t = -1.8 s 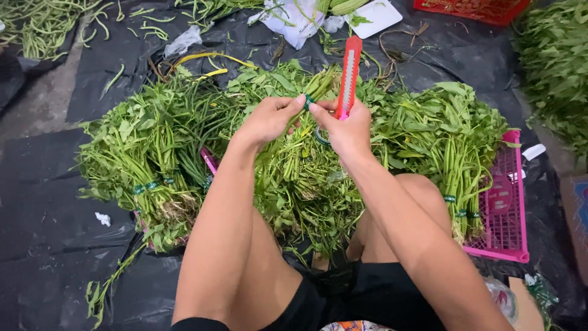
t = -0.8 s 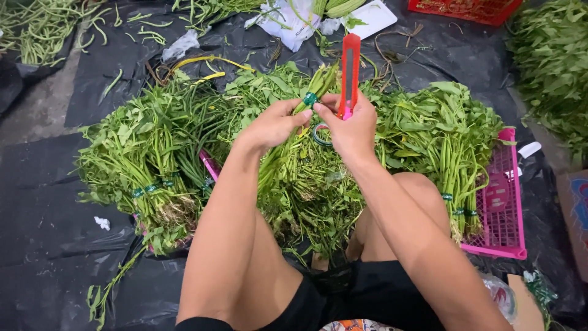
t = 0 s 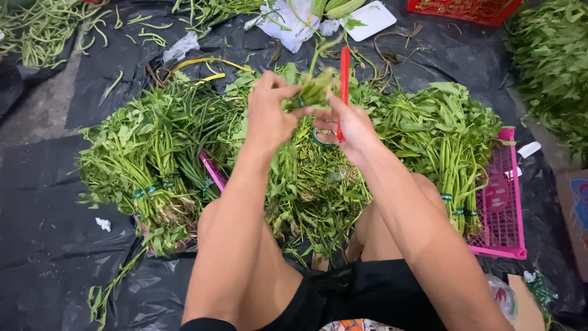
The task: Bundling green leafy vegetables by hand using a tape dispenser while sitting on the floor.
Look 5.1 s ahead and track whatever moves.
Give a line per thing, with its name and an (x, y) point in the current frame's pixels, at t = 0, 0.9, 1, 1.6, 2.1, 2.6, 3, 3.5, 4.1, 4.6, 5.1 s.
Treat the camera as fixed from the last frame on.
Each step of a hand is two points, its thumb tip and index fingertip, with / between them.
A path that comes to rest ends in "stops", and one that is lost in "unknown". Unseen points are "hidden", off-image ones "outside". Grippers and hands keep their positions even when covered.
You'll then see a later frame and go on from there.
red utility knife: (344, 90) (367, 80) (370, 78) (369, 93) (355, 96) (359, 90) (357, 91) (362, 92) (520, 161) outside (373, 110)
taped bundle of water spinach: (301, 97) (297, 105) (298, 104) (288, 91) (278, 76) (286, 74) (284, 74) (298, 73) (456, 79) (526, 155) hidden
left hand: (308, 107)/(303, 95) (318, 105)/(303, 129) (317, 101)/(304, 135) (318, 94)/(307, 96) (307, 94)/(304, 86) (320, 89)/(304, 91) (315, 88)/(293, 92) (317, 96)/(308, 95) (358, 154)/(354, 120) (345, 159)/(340, 127) (310, 153)/(305, 135)
right hand: (333, 93)/(323, 104) (321, 106)/(345, 111) (322, 107)/(348, 110) (317, 111)/(346, 118) (309, 124)/(337, 130) (312, 128)/(345, 129) (312, 123)/(344, 127) (313, 124)/(341, 126) (444, 123)/(470, 150) (585, 189)/outside (356, 118)/(389, 134)

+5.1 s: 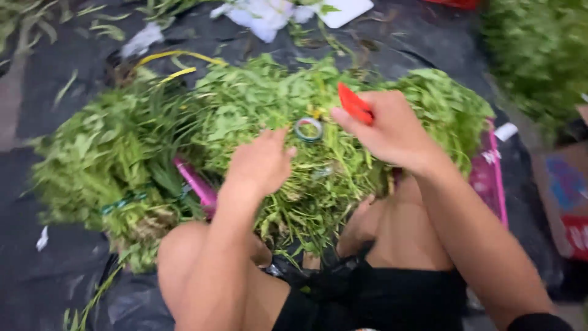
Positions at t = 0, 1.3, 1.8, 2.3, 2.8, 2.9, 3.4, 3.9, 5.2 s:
red utility knife: (356, 104) hidden (302, 147) (321, 129) (273, 163) (271, 167) (297, 144) (332, 52) (309, 75)
thick-stemmed bunch of water spinach: hidden hidden (243, 94) (243, 94) (242, 101) (243, 103) (259, 109) (278, 57) (223, 54)
roll of green tape: (308, 130) (308, 130) (305, 129) (329, 106) (331, 124) stops
left hand: (290, 152)/(284, 131) (273, 133)/(264, 116) (265, 131)/(251, 116) (249, 130)/(237, 114) (254, 127)/(242, 109) (253, 126)/(241, 108) (249, 125)/(236, 110) (256, 131)/(244, 117) (243, 64)/(252, 71)
right hand: (338, 114)/(374, 129) (295, 161)/(297, 164) (313, 152)/(315, 150) (330, 131)/(331, 131) (262, 175)/(276, 173) (262, 177)/(274, 177) (298, 169)/(307, 164) (324, 91)/(340, 86) (302, 100)/(311, 105)

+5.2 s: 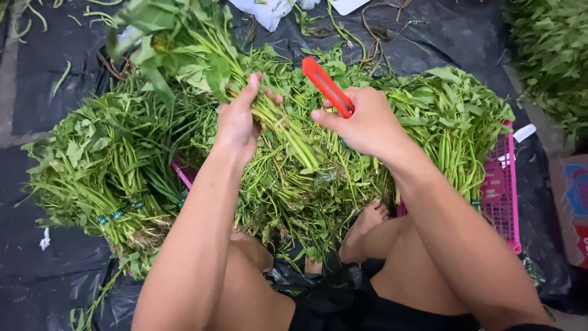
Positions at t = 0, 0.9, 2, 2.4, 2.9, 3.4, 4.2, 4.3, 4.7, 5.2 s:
red utility knife: (328, 87) (334, 79) (324, 92) (339, 111) (340, 142) (331, 144) (326, 140) (328, 140) (327, 145) (325, 152)
thick-stemmed bunch of water spinach: (230, 78) (267, 69) (231, 74) (236, 73) (236, 83) (245, 82) stops
left hand: (253, 74)/(262, 78) (289, 74)/(270, 87) (258, 75)/(267, 83) (244, 66)/(263, 91) (262, 75)/(248, 89) (274, 97)/(272, 76) (279, 106)/(279, 82) stops
right hand: (319, 117)/(329, 121) (325, 108)/(348, 121) (319, 110)/(339, 127) (354, 139)/(347, 124) (362, 154)/(337, 134) (354, 165)/(347, 163) (350, 160)/(344, 158) (351, 159)/(345, 157) (351, 160)/(343, 161) (346, 166)/(315, 143)

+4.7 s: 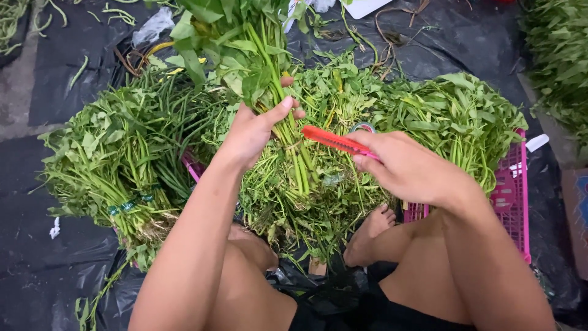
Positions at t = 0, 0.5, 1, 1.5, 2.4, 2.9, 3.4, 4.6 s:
red utility knife: (339, 143) (337, 149) (337, 152) (333, 157) (327, 151) (332, 155) (327, 151) (310, 187)
thick-stemmed bunch of water spinach: (265, 76) (265, 77) (273, 81) (280, 85) (262, 74) (222, 76) (254, 80) (192, 64)
left hand: (291, 102)/(292, 83) (291, 103)/(292, 82) (294, 104)/(297, 85) (297, 108)/(301, 96) (285, 94)/(289, 83) (246, 96)/(249, 82) (276, 101)/(281, 84) (237, 94)/(245, 86)
right hand: (362, 159)/(353, 159) (357, 164)/(328, 140) (355, 164)/(322, 142) (350, 165)/(314, 148) (351, 163)/(314, 144) (351, 168)/(313, 144) (349, 166)/(316, 142) (327, 185)/(296, 176)

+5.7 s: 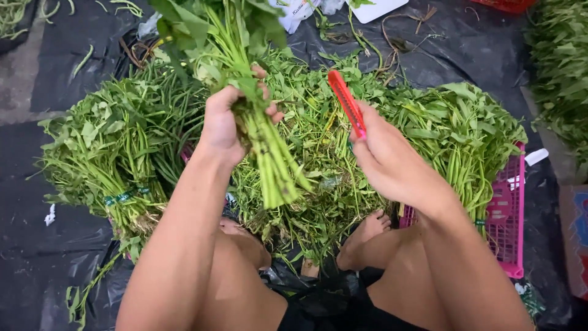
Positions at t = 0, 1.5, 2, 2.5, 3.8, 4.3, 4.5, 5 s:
red utility knife: (347, 104) (365, 99) (320, 169) (396, 71) (429, 67) (428, 64) (426, 62) (388, 74)
thick-stemmed bunch of water spinach: (241, 83) (220, 83) (198, 87) (171, 88) (380, 85) (379, 81) (377, 77) (351, 102)
left hand: (249, 82)/(262, 73) (230, 82)/(248, 100) (210, 88)/(229, 102) (182, 81)/(203, 95) (255, 182)/(256, 177) unknown
right hand: (359, 141)/(344, 116) (325, 124)/(334, 116) (341, 201)/(339, 197) (363, 102)/(373, 91) (368, 113)/(397, 92) (362, 106)/(398, 85) (360, 105)/(396, 83) (348, 130)/(369, 104)

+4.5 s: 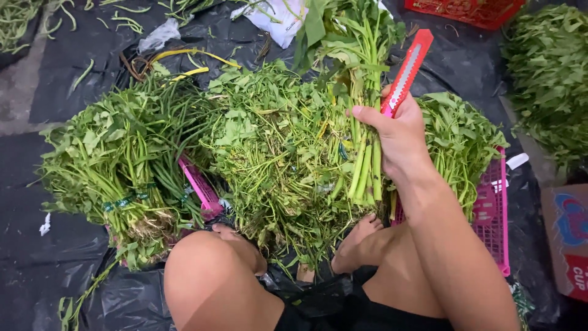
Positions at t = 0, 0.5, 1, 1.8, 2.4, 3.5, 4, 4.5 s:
red utility knife: (407, 74) (375, 84) (352, 100) (375, 84) (377, 82) (380, 79) (398, 75) (333, 94)
thick-stemmed bunch of water spinach: (365, 87) (342, 110) (331, 139) (319, 127) (324, 131) (325, 144) (321, 161) (234, 122)
right hand: (349, 112)/(382, 93) (340, 136)/(358, 112) (337, 152)/(339, 125) (331, 125)/(349, 112) (329, 126)/(352, 114) (332, 126)/(356, 107) (338, 128)/(356, 97) (317, 124)/(331, 111)

